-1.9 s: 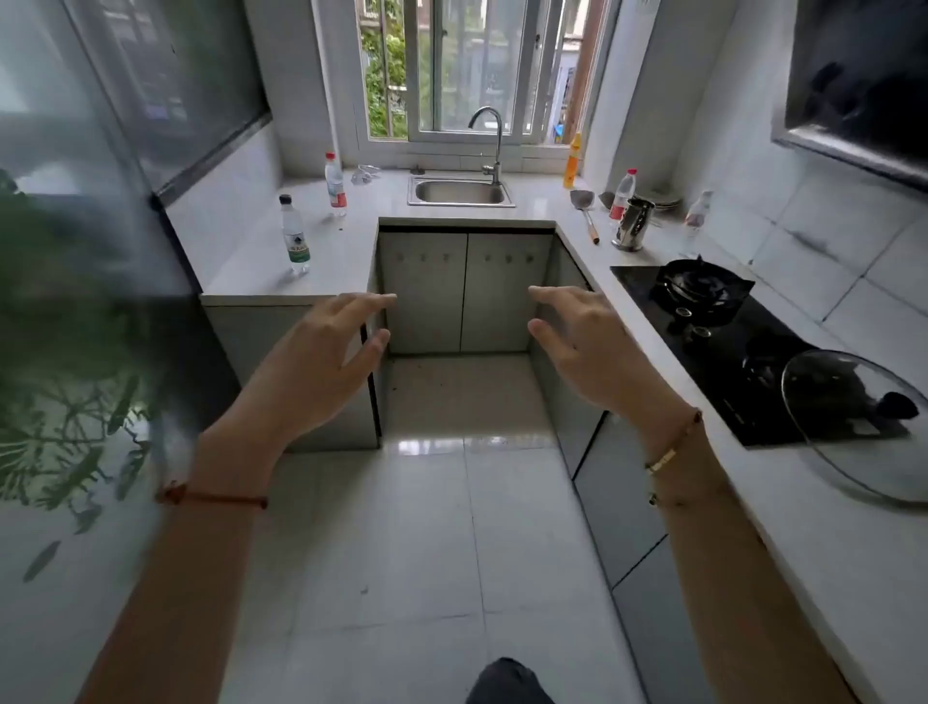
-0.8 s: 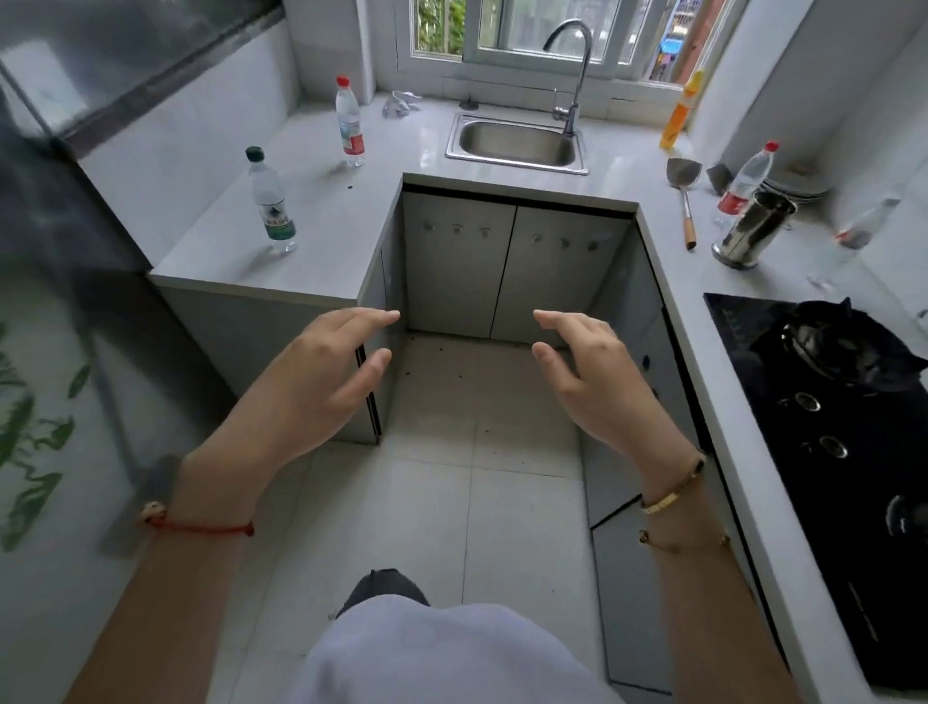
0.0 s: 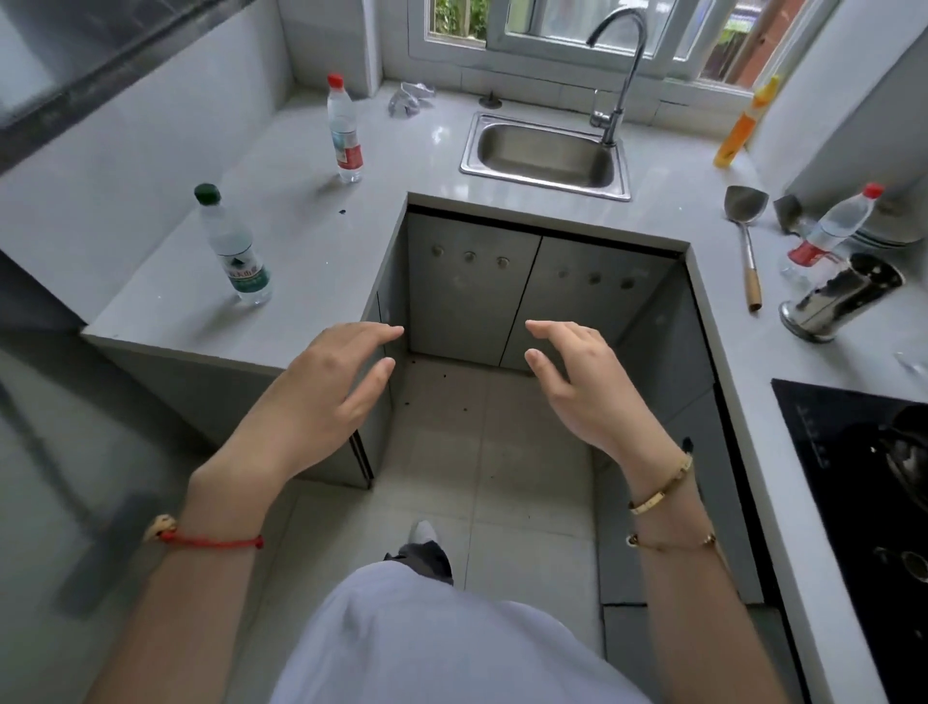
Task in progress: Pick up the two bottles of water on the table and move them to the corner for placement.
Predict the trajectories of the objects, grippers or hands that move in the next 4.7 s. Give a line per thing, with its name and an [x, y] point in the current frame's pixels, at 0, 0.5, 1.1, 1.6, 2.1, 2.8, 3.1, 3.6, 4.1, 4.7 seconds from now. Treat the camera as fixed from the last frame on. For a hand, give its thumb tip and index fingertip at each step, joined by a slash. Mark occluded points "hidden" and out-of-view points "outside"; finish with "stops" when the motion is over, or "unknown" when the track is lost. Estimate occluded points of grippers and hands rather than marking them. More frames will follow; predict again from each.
green-capped water bottle with green label: [235, 248] [235, 248] [235, 248] [235, 248] [235, 248] [240, 251] [245, 238] [274, 177] [306, 161] [326, 163]
left hand: [390, 360]/[405, 327] [358, 237]/[367, 216] [342, 179]/[338, 165] [338, 143]/[322, 129] [296, 164]/[274, 150] [224, 203]/[208, 194] [233, 189]/[228, 178] [266, 128]/[260, 114] [301, 115]/[297, 102] [326, 116]/[319, 102]
right hand: [532, 352]/[529, 323] [455, 227]/[451, 209] [401, 163]/[390, 155] [383, 117]/[365, 114] [339, 125]/[320, 122] [287, 126]/[271, 125] [286, 121]/[273, 120] [324, 84]/[318, 76] [331, 77]/[327, 62] [352, 91]/[347, 80]

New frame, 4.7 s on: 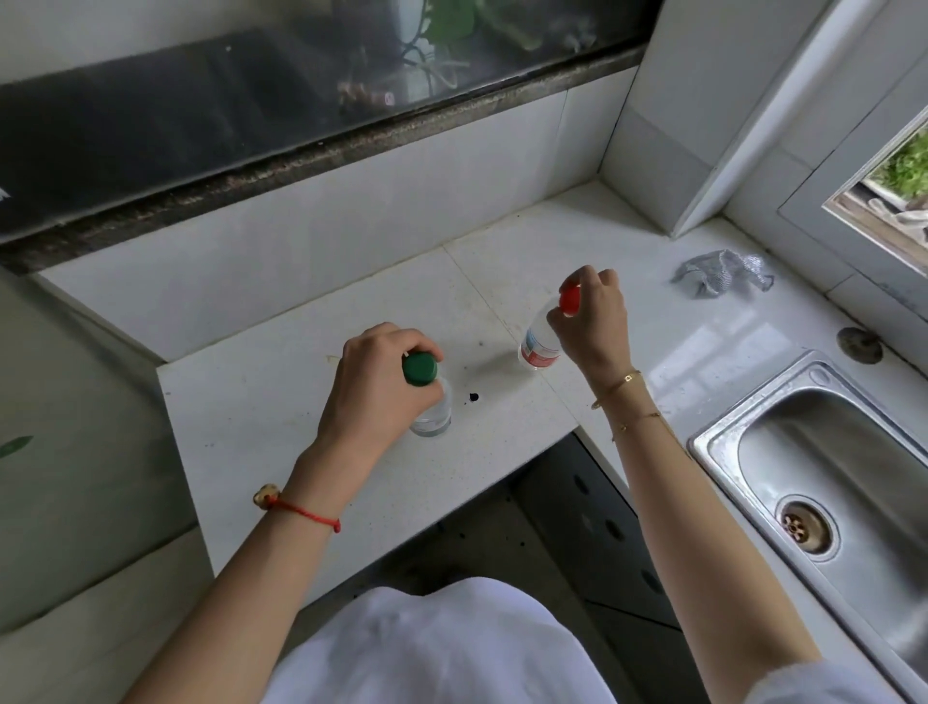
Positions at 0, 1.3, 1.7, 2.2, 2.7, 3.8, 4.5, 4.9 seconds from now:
green-capped water bottle with green label: [428, 402] [463, 682] outside outside outside hidden hidden hidden
red-capped water bottle with red label: [548, 332] outside outside outside outside hidden hidden hidden
left hand: [433, 386]/[440, 360] outside outside outside unknown
right hand: [561, 312]/[569, 291] outside outside unknown

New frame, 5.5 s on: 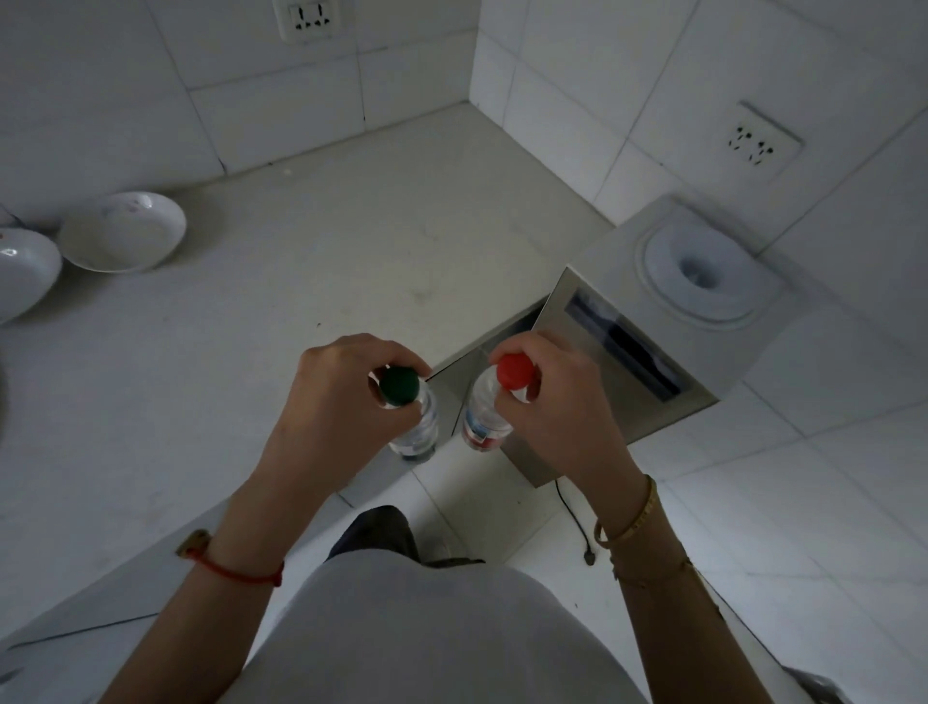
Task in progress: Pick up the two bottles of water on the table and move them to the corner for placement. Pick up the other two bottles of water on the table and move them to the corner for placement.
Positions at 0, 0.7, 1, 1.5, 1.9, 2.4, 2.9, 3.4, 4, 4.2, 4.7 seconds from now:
green-capped water bottle with green label: [412, 421] [433, 297] [433, 249] [443, 190] [450, 120] [456, 73] [454, 64] [453, 68] [456, 57] stops
red-capped water bottle with red label: [492, 408] [497, 296] [489, 251] [489, 195] [490, 117] [483, 70] [477, 57] [473, 62] [476, 49] stops
left hand: [413, 402]/[426, 374] [443, 257]/[453, 230] [443, 206]/[452, 172] [459, 140]/[460, 115] [465, 69]/[465, 48] [468, 28]/[470, 8] [465, 22]/[466, 7] [461, 24]/[464, 11] [463, 14]/outside [454, 15]/outside [427, 20]/[424, 8]
right hand: [495, 394]/[497, 358] [506, 263]/[506, 235] [498, 212]/[498, 187] [498, 150]/[494, 126] [500, 74]/[494, 52] [488, 26]/[484, 7] [485, 15]/[479, 2] [478, 19]/[474, 8] [480, 4]/outside outside [481, 9]/[474, 16]

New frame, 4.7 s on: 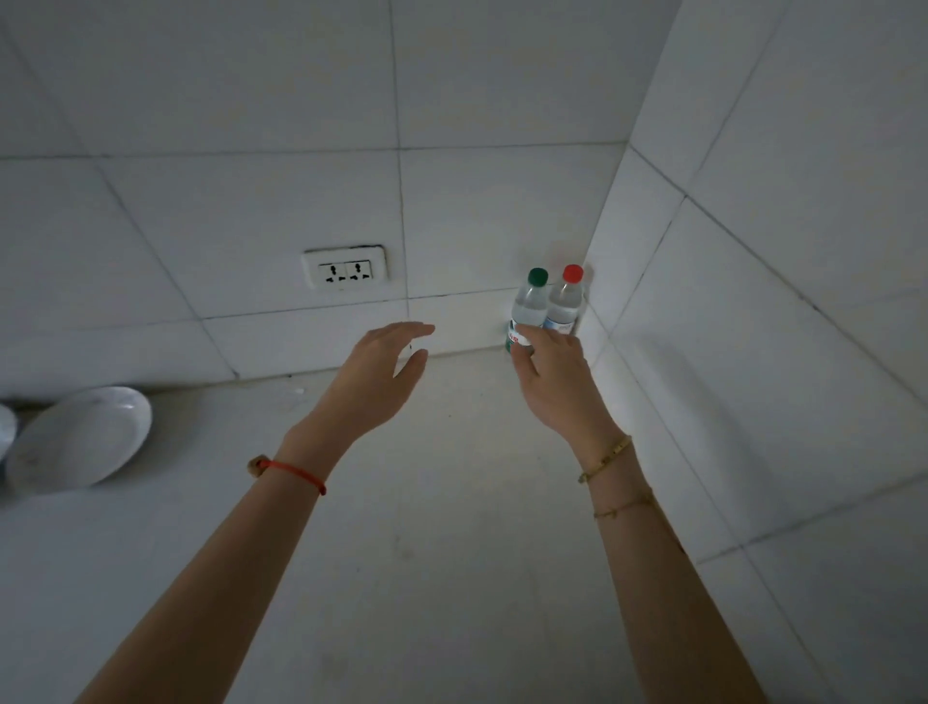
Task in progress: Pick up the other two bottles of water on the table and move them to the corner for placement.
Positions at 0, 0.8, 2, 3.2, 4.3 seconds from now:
left hand: [422, 351]/[432, 327] [63, 630]/[89, 565] unknown
right hand: [511, 345]/[513, 336] [283, 516]/[292, 468] unknown

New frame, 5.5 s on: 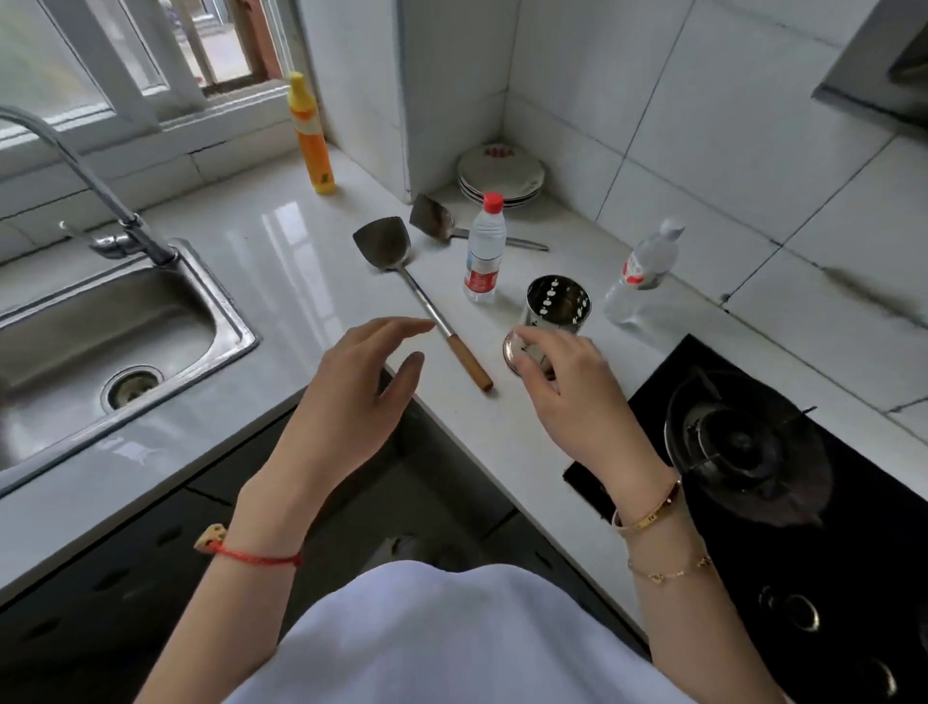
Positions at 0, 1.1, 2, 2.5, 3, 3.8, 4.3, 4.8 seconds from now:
red-capped water bottle with red label: [486, 248] [486, 248] [490, 251] [488, 254] [482, 256] [524, 365] [625, 592] outside
white-capped clear water bottle: [642, 271] [642, 271] [636, 277] [640, 278] [635, 314] [617, 451] outside outside
left hand: [418, 355]/[434, 320] [490, 198]/[505, 180] [491, 208]/[510, 203] [491, 225]/[504, 213] [486, 224]/[503, 209] [522, 342]/[556, 331] [647, 604]/[702, 623] outside
right hand: [519, 352]/[516, 330] [581, 251]/[592, 247] [666, 232]/[664, 225] [661, 246]/[661, 231] [664, 276]/[657, 251] [644, 426]/[662, 397] outside outside

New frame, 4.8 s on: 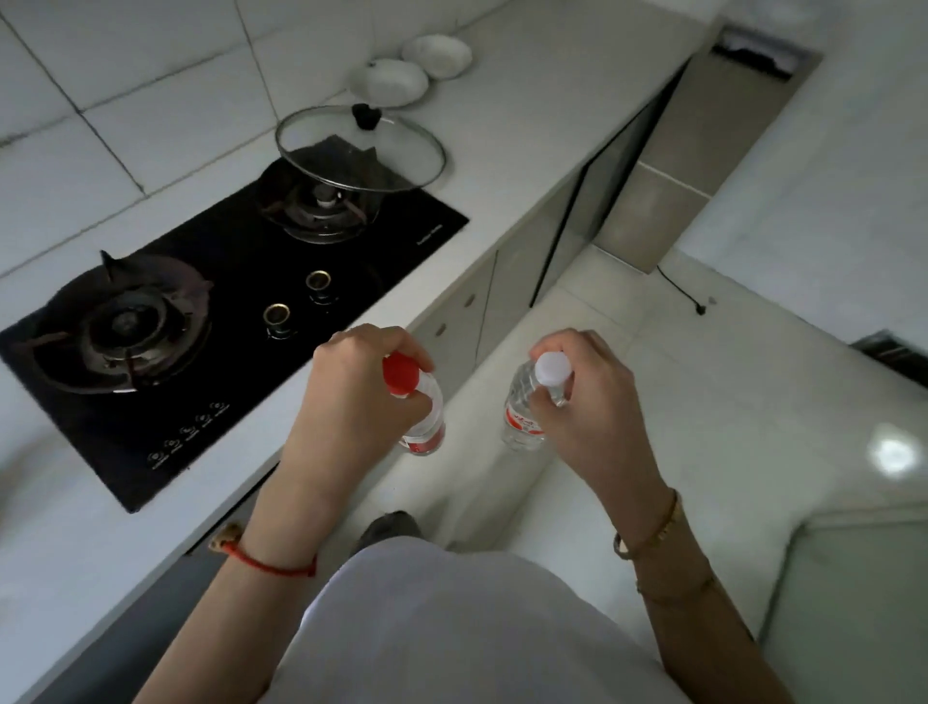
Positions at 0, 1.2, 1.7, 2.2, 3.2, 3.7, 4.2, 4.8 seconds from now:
red-capped water bottle with red label: [418, 411] [669, 149] [729, 96] [775, 35] outside outside outside outside
white-capped clear water bottle: [531, 404] [743, 157] [794, 99] [823, 38] outside outside outside outside
left hand: [413, 400]/[432, 366] [683, 139]/[696, 115] [743, 83]/[753, 63] [785, 25]/[794, 3] outside outside outside outside
right hand: [540, 391]/[538, 356] [745, 167]/[760, 143] [788, 109]/[800, 88] [813, 46]/[820, 27] outside outside outside outside

